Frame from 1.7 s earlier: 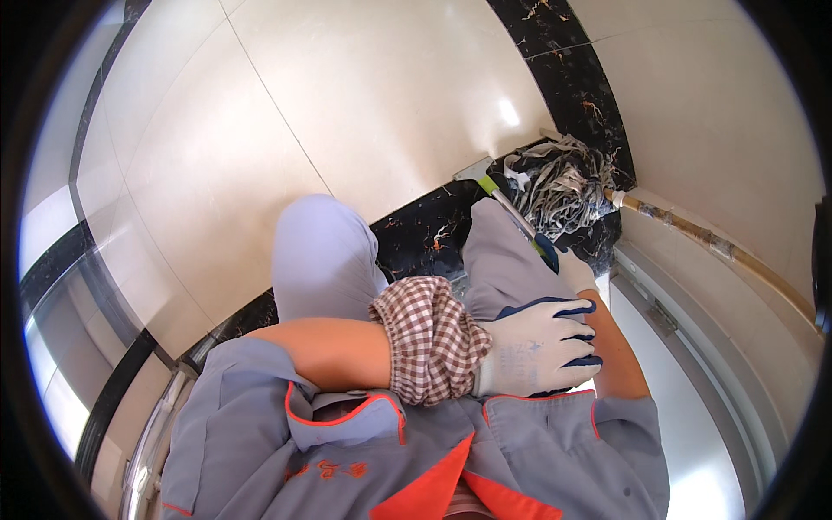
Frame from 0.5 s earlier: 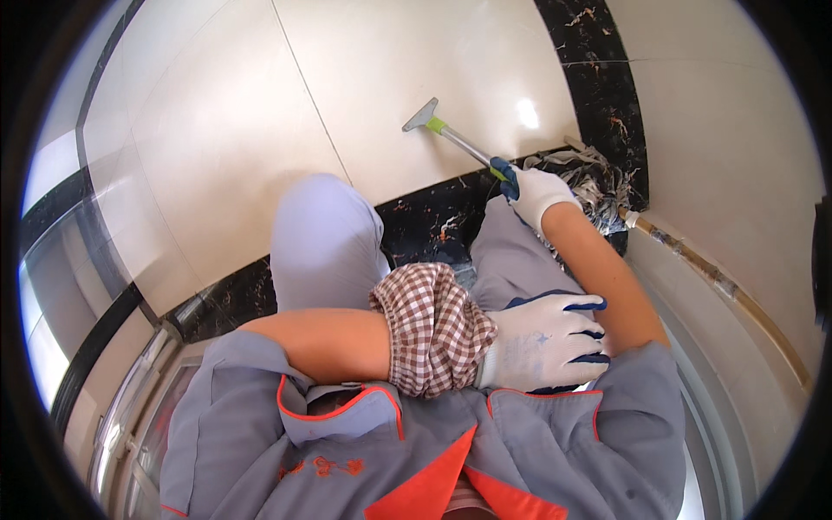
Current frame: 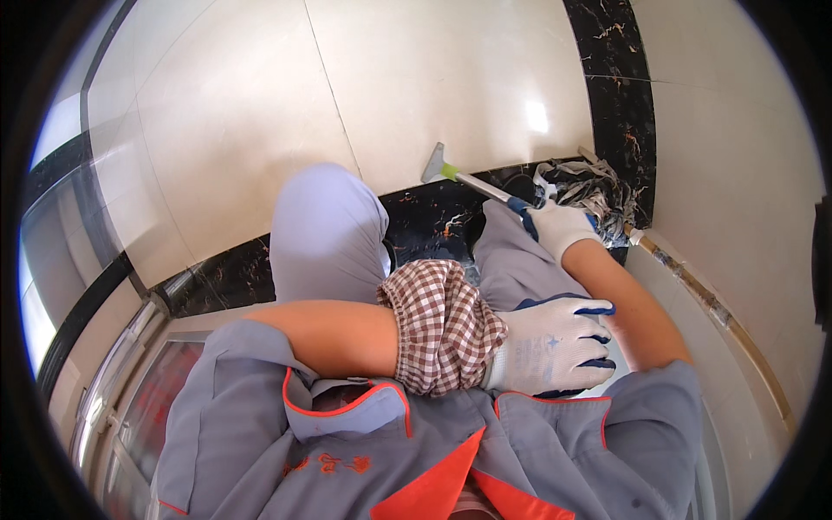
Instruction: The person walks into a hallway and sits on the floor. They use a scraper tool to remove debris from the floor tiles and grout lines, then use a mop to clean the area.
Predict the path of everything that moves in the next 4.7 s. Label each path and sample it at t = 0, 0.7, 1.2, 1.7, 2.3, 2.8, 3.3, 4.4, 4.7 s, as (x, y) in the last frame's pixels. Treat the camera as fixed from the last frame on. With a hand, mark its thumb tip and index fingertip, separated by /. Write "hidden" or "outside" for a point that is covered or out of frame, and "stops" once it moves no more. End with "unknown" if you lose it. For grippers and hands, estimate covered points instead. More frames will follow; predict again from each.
green-handled metal floor scraper: (482, 186) (489, 206) (426, 217) (411, 234) (413, 230) (419, 233) (417, 231) (417, 222) (413, 219)
left hand: (581, 382)/(605, 368) (565, 392)/(595, 373) (379, 166)/(369, 126) (354, 173)/(341, 132) unknown
right hand: (539, 224)/(538, 221) (531, 239)/(534, 239) (433, 255)/(443, 234) (409, 264)/(403, 279) (411, 261)/(405, 276) (417, 262)/(408, 281) (422, 261)/(409, 282) (413, 258)/(410, 264) (411, 257)/(409, 266)

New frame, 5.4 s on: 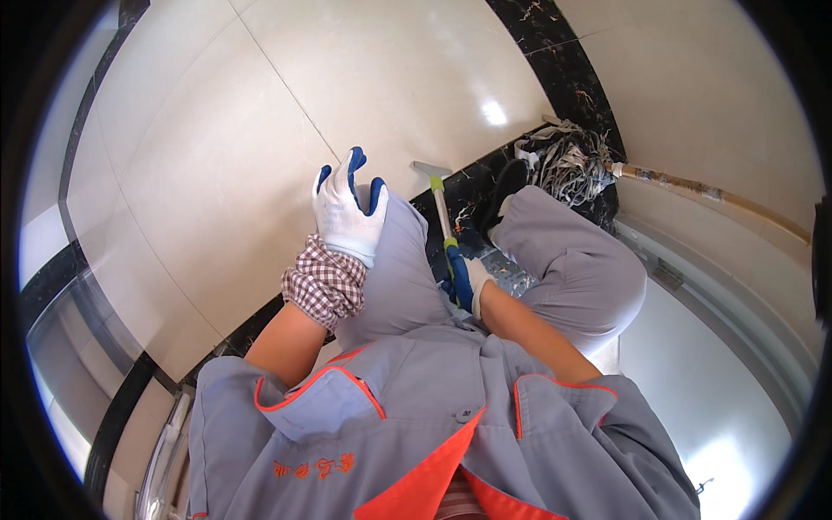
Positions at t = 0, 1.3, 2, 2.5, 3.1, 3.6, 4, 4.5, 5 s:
green-handled metal floor scraper: (443, 216) outside (363, 44) (333, 57) (330, 114) (264, 115) (203, 118) (184, 140) (193, 144)
left hand: (377, 185)/(354, 149) (322, 218)/(293, 197) (395, 144)/(377, 118) (415, 123)/(387, 96) (339, 112)/(278, 117) (322, 126)/(262, 131) (284, 168)/(224, 178) (274, 211)/(210, 230) (275, 194)/(220, 205)
right hand: (447, 243)/(442, 267) (486, 2)/(491, 8) (401, 50)/(394, 49) (368, 62)/(358, 56) (371, 106)/(362, 103) (304, 109)/(292, 98) (226, 110)/(227, 104) (202, 131)/(205, 125) (211, 131)/(214, 124)

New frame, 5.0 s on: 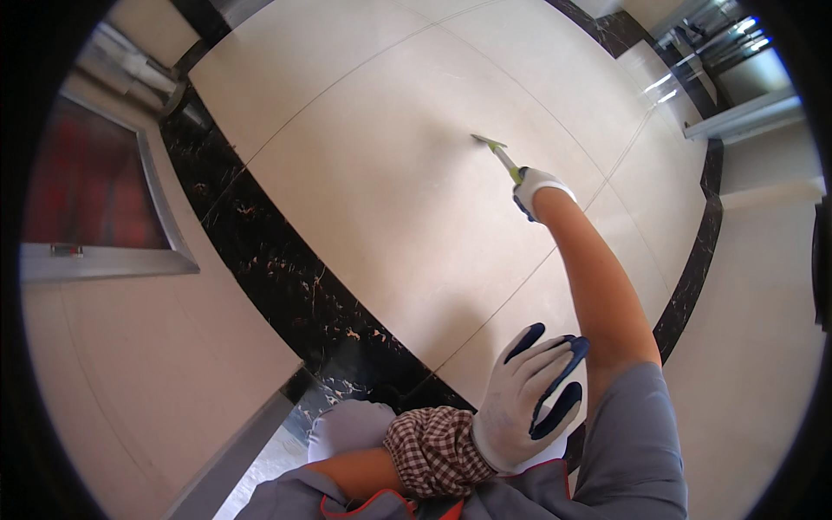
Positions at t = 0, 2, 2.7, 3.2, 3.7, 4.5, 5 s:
green-handled metal floor scraper: (507, 161) (347, 268) (364, 285) (398, 274) (432, 270) (435, 190) (453, 210)
left hand: (569, 393)/(575, 348) (560, 365)/(528, 311) (576, 376)/(550, 324) (596, 382)/(581, 333) (601, 392)/(590, 340) (583, 386)/(566, 331) (587, 385)/(568, 334)
right hand: (522, 189)/(523, 187) (388, 317)/(393, 298) (409, 340)/(413, 321) (436, 327)/(443, 305) (464, 321)/(471, 305) (456, 231)/(463, 223) (473, 261)/(481, 250)

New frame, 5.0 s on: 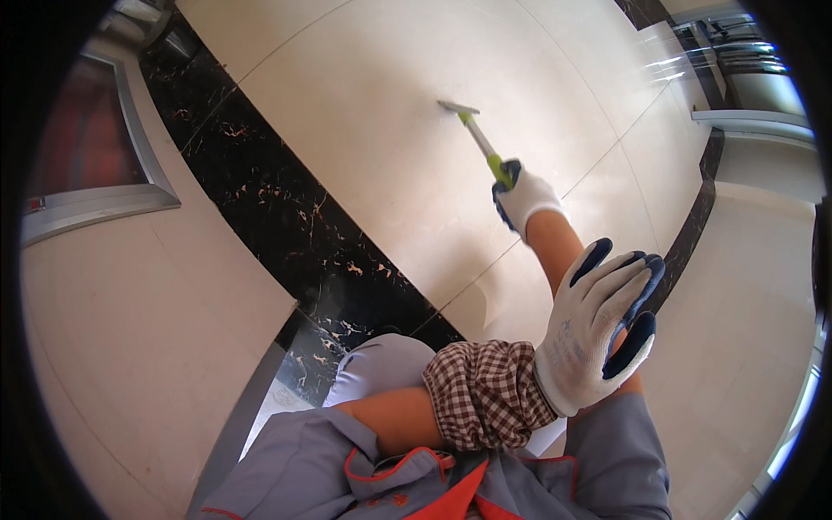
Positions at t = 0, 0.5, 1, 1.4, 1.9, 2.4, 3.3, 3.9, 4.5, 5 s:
green-handled metal floor scraper: (480, 138) (464, 208) (447, 298) (480, 254) (477, 254) (513, 252) (580, 197) (628, 328) (638, 305) (576, 370)
left hand: (642, 321)/(648, 265) (645, 344)/(662, 302) (645, 359)/(665, 321) (638, 355)/(656, 319) (634, 354)/(652, 316) (632, 351)/(650, 311) (598, 361)/(623, 333) (570, 429)/(595, 411) (579, 417)/(602, 398) (577, 423)/(599, 404)
right hand: (499, 193)/(505, 182) (493, 271)/(499, 254) (495, 333)/(500, 317) (509, 314)/(512, 296) (501, 313)/(507, 294) (530, 305)/(539, 290) (578, 230)/(579, 224) (615, 349)/(619, 347) (620, 331)/(625, 326) (556, 410)/(566, 401)

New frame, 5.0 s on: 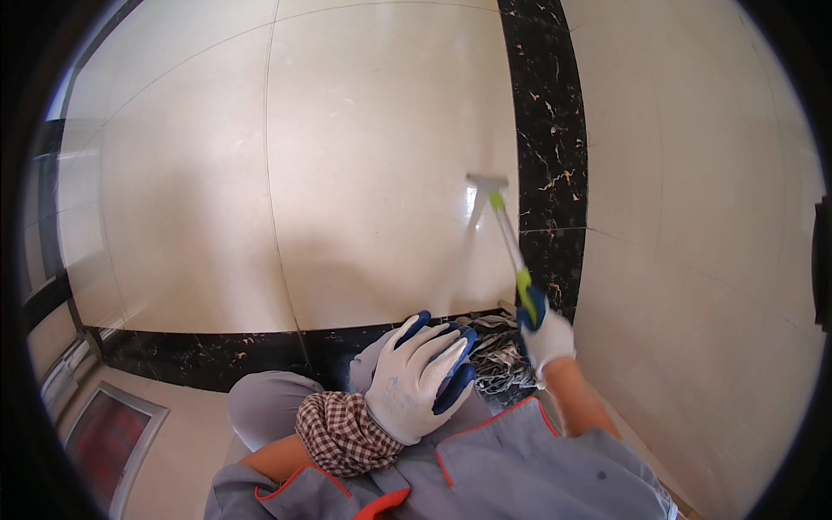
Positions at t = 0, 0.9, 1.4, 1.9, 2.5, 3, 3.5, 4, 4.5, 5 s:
green-handled metal floor scraper: (510, 239) (432, 255) (422, 207) (419, 267) (435, 222) (410, 206) (410, 212) (437, 207) (436, 206) (420, 194)
left hand: (463, 378)/(466, 339) (460, 388)/(460, 348) (454, 395)/(450, 359) (448, 395)/(445, 356) (444, 395)/(436, 359) (444, 397)/(438, 361) (436, 393)/(424, 355) (442, 395)/(433, 358) (434, 387)/(423, 350) (440, 394)/(430, 359)
right hand: (520, 312)/(531, 286) (472, 338)/(472, 303) (462, 282)/(462, 253) (471, 345)/(469, 318) (479, 281)/(479, 249) (457, 270)/(460, 238) (454, 268)/(461, 241) (484, 266)/(487, 235) (481, 256)/(483, 225) (464, 250)/(474, 221)

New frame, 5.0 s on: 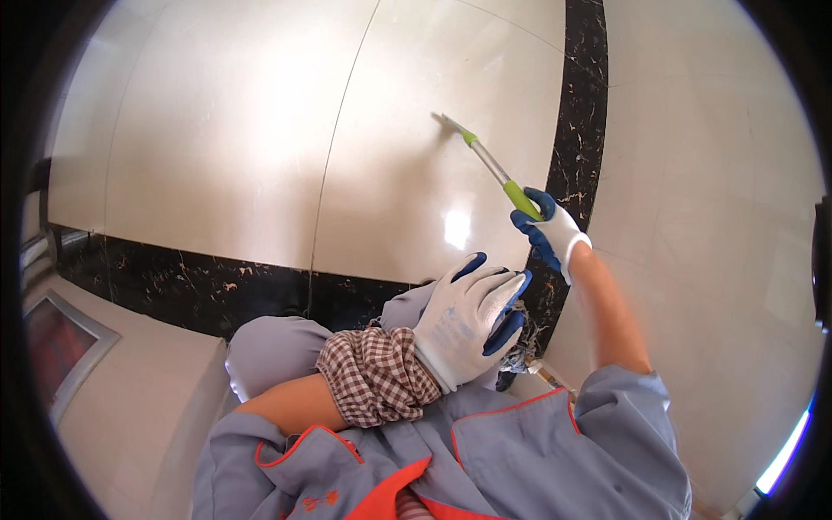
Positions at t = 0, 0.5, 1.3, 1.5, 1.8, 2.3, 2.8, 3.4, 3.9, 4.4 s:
green-handled metal floor scraper: (491, 164) (488, 187) (467, 187) (462, 183) (469, 194) (417, 156) (423, 110) (428, 110) (422, 155) (342, 142)
left hand: (513, 319)/(526, 274) (511, 318)/(520, 274) (507, 318)/(515, 270) (506, 317)/(514, 269) (512, 316)/(518, 269) (507, 308)/(511, 263) (509, 312)/(512, 264) (510, 307)/(507, 255) (512, 300)/(511, 257) (513, 288)/(510, 238)
right hand: (520, 216)/(525, 199) (518, 233)/(511, 220) (485, 241)/(487, 220) (482, 239)/(481, 217) (489, 252)/(477, 229) (445, 213)/(450, 187) (438, 158)/(446, 139) (446, 153)/(449, 138) (465, 222)/(467, 193) (412, 187)/(402, 162)

